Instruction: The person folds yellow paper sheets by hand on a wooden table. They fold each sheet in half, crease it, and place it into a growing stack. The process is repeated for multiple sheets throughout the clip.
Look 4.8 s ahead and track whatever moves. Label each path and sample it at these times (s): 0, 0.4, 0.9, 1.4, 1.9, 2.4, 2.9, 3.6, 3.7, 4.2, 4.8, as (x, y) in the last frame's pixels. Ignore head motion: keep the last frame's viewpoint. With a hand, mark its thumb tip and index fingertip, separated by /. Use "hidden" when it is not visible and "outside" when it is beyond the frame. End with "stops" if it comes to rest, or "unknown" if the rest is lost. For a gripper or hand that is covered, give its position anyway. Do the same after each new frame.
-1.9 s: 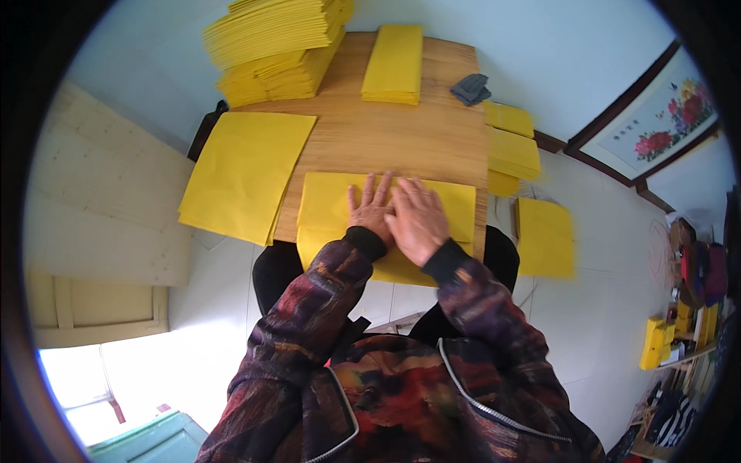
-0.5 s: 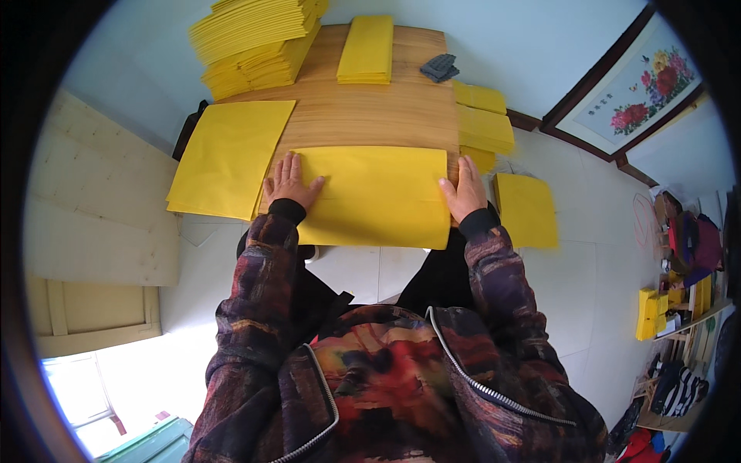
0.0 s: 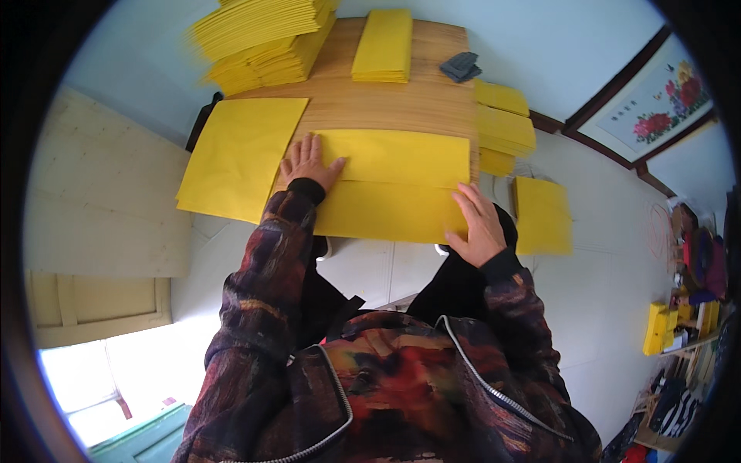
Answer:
left hand: (342, 163)/(314, 138) (320, 233)/(321, 192) (310, 225)/(316, 203) (328, 245)/(334, 202) (329, 240)/(336, 200) (318, 231)/(332, 200) (310, 227)/(323, 204) (307, 228)/(315, 208) (306, 229)/(315, 210) (301, 216)/(305, 206) (304, 183)/(306, 174)
right hand: (451, 234)/(459, 193) (449, 238)/(452, 197) (450, 237)/(455, 199) (422, 190)/(416, 172) (413, 179)/(410, 173) (408, 182)/(406, 175) (460, 220)/(450, 199) (469, 249)/(455, 217) (464, 248)/(453, 216) (466, 227)/(460, 214) (461, 184)/(465, 185)

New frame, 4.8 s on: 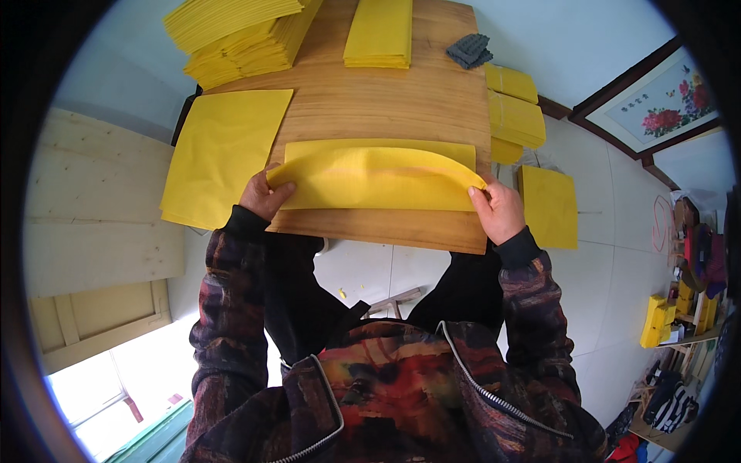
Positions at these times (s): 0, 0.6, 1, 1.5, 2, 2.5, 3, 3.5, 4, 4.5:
yellow paper sheet: (379, 176) (380, 173) (380, 172) (378, 169) (380, 171) (383, 202) stops
left hand: (294, 187)/(296, 176) (297, 174)/(286, 167) (299, 174)/(284, 158) (296, 176)/(280, 149) (293, 181)/(276, 152) (271, 244)/(294, 225) (360, 242)/(368, 222) (388, 254)/(394, 218) stops
right hand: (471, 189)/(476, 189) (465, 174)/(476, 181) (466, 177)/(478, 182) (464, 178)/(476, 182) (462, 183)/(476, 171) (489, 219)/(494, 203) (433, 201)/(424, 182) (428, 187)/(425, 182) (424, 184)/(423, 180) (426, 190)/(425, 186)

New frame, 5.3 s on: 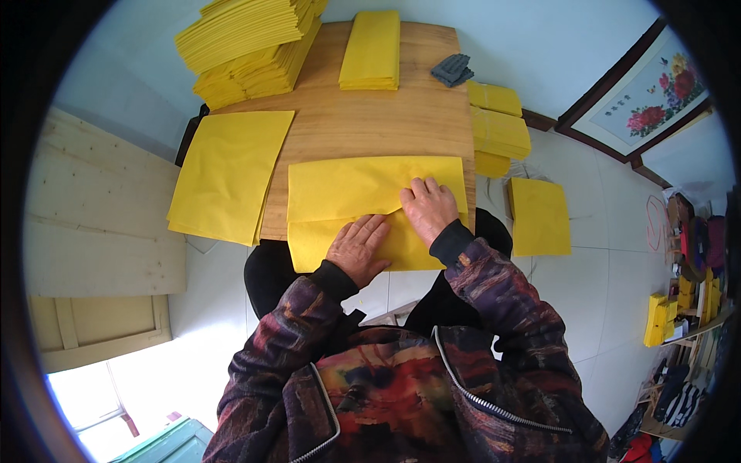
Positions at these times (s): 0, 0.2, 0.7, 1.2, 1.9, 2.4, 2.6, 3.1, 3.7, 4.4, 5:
yellow paper sheet: (377, 213) (378, 212) (377, 213) (376, 214) (376, 214) (383, 213) (377, 211) (376, 213) (376, 204) (373, 190) (377, 188)
left hand: (385, 264)/(385, 225) (385, 264)/(385, 225) (384, 264)/(386, 224) (407, 202)/(408, 179) (355, 191)/(347, 162) (334, 187)/(317, 159) (319, 190)/(300, 157) (303, 249)/(318, 224) (304, 262)/(308, 229) (297, 197)/(291, 196) (302, 195)/(285, 191)
right hand: (411, 202)/(412, 200) (411, 202)/(412, 201) (404, 215)/(412, 200) (393, 232)/(402, 189) (353, 203)/(371, 164) (437, 196)/(465, 162) (453, 209)/(477, 173) (457, 253)/(447, 226) (459, 228)/(461, 218) (451, 191)/(462, 197) (462, 194)/(473, 198)

